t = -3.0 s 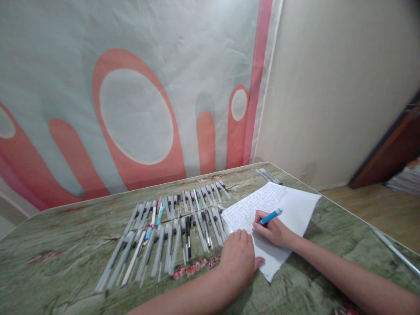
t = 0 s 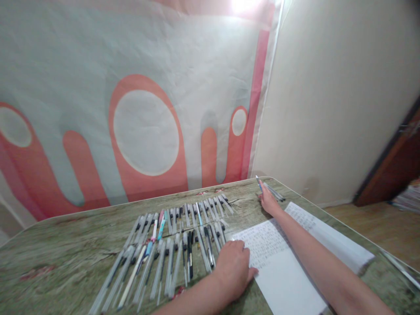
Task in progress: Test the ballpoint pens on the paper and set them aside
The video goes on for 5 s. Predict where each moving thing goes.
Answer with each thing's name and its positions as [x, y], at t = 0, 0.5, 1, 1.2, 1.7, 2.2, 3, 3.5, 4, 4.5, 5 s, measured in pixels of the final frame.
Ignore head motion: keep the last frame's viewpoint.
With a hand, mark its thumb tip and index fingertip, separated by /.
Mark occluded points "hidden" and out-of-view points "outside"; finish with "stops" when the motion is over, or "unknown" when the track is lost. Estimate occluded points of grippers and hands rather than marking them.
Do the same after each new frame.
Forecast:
blue ballpoint pen: [260, 186] [263, 192] [264, 192] [263, 192] [266, 196] stops
translucent gray pen: [222, 205] [222, 205] [222, 205] [222, 205] [222, 205] [222, 205] [222, 205] [222, 205] [222, 205] [217, 206] [205, 195]
thin black ink refill: hidden hidden hidden hidden [229, 205] [228, 204] [228, 203] [229, 202] [229, 200] [229, 197] [221, 192]
left hand: [258, 274]/[249, 257] [258, 274]/[250, 258] [259, 274]/[250, 257] [259, 274]/[249, 258] [259, 274]/[249, 260] [230, 213]/[227, 211] [216, 207]/[215, 208] [215, 207]/[215, 208] [216, 207]/[215, 209] [215, 208]/[215, 209] [207, 195]/[209, 197]
right hand: [263, 197]/[259, 182] [268, 197]/[262, 193] [268, 195]/[266, 193] [263, 194]/[261, 191] [229, 200]/[230, 201] [230, 203]/[232, 205] [233, 205]/[237, 210] [233, 200]/[233, 205] [227, 203]/[232, 206] [228, 202]/[232, 207] [219, 198]/[220, 203]

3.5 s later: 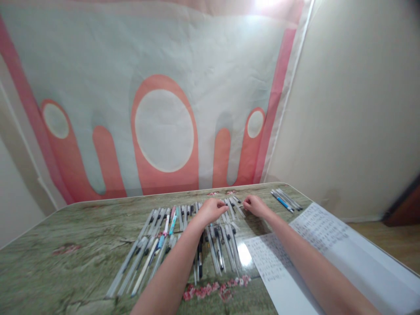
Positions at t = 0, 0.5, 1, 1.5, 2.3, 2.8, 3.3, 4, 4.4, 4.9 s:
translucent gray pen: [234, 206] [234, 206] [229, 207] [217, 194] [206, 193] [211, 196] [222, 201] stops
thin black ink refill: [241, 204] [241, 203] [241, 199] [235, 193] [237, 197] [234, 198] hidden hidden hidden hidden
left hand: [228, 208]/[228, 209] [228, 208]/[227, 209] [228, 209]/[227, 210] [220, 195]/[222, 197] [207, 193]/[210, 192] [212, 195]/[215, 195] [222, 199]/[225, 198] [220, 199]/[222, 198] stops
right hand: [245, 203]/[245, 208] [239, 205]/[244, 209] [240, 205]/[244, 209] [233, 199]/[233, 205] [235, 200]/[235, 207] [238, 201]/[235, 205] [244, 186]/[238, 181] [241, 203]/[238, 201] [242, 204]/[239, 204] [237, 199]/[235, 197]

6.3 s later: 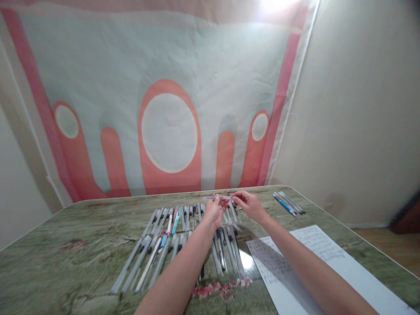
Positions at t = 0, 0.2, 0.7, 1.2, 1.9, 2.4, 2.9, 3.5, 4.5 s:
translucent gray pen: [219, 198] [218, 197] [218, 197] [220, 197] [219, 197] [220, 197] [221, 197] [229, 198] [292, 219]
left hand: [219, 196]/[220, 196] [219, 195]/[220, 196] [220, 195]/[220, 196] [221, 195]/[221, 196] [221, 195]/[221, 196] [221, 196]/[221, 196] [222, 195]/[222, 196] [231, 197]/[233, 198] [283, 280]/[265, 237]
right hand: [235, 200]/[232, 197] [235, 200]/[232, 197] [235, 199]/[234, 200] [236, 198]/[236, 205] [235, 200]/[234, 199] [236, 199]/[236, 204] [236, 197]/[237, 205] [235, 199]/[229, 192] [274, 219]/[274, 221]

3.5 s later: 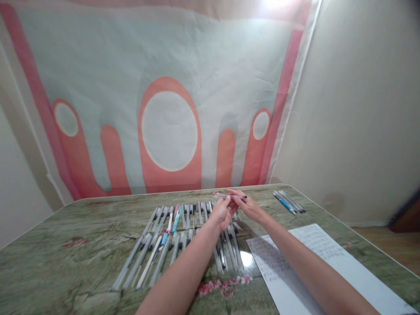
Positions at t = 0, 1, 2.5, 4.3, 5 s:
translucent gray pen: [230, 197] [292, 218] [302, 243] [259, 203] [261, 202]
left hand: [231, 196]/[234, 197] [282, 278]/[265, 236] [279, 270]/[262, 232] [237, 198]/[238, 199] [240, 199]/[239, 199]
right hand: [236, 197]/[229, 191] [274, 218]/[274, 219] [289, 243]/[293, 249] [256, 195]/[253, 197] [257, 195]/[254, 196]

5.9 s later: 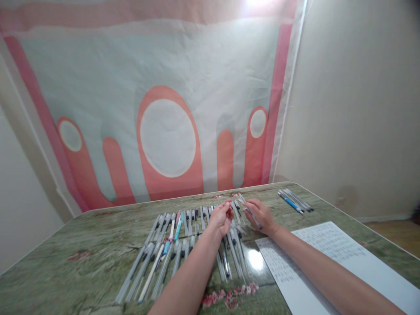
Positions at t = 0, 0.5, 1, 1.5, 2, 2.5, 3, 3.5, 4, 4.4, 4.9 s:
translucent gray pen: [250, 213] [244, 218] [246, 221] [246, 222] [246, 222] [246, 222] [246, 223] [246, 221] [246, 221] [261, 202] [263, 200]
left hand: [230, 203]/[230, 201] [225, 204]/[226, 205] [227, 203]/[230, 204] [229, 203]/[232, 203] [229, 203]/[231, 203] [229, 203]/[232, 204] [230, 204]/[233, 205] [229, 203]/[233, 202] [232, 206]/[232, 201] [239, 202]/[240, 199] [247, 202]/[244, 202]
right hand: [247, 212]/[243, 205] [244, 222]/[238, 217] [244, 223]/[237, 219] [244, 223]/[238, 218] [244, 223]/[238, 219] [244, 223]/[238, 219] [243, 224]/[237, 221] [244, 222]/[238, 218] [244, 221]/[238, 218] [257, 200]/[255, 196] [260, 198]/[257, 195]

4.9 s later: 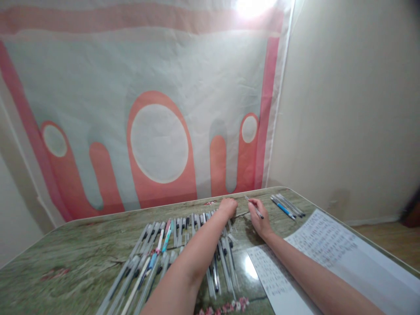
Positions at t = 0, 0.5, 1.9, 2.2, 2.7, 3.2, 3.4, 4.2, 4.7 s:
translucent gray pen: [255, 207] [253, 207] [242, 215] [242, 216] [241, 214] [236, 216] [240, 205] [276, 204] [278, 210]
clear pen cap: [228, 205] [226, 204] [226, 219] [226, 219] [226, 216] [224, 211] [230, 198] hidden hidden
left hand: [239, 210]/[236, 209] [226, 211]/[227, 208] [229, 220]/[230, 218] [229, 221]/[231, 218] [227, 218]/[229, 215] [223, 214]/[226, 206] [241, 228]/[238, 211] [285, 296]/[268, 264] [278, 289]/[263, 265]
right hand: [251, 206]/[249, 202] [251, 206]/[247, 205] [245, 213]/[242, 212] [245, 214]/[242, 213] [248, 210]/[243, 211] [244, 219]/[241, 218] [248, 210]/[246, 210] [283, 211]/[283, 212] [260, 209]/[260, 211]

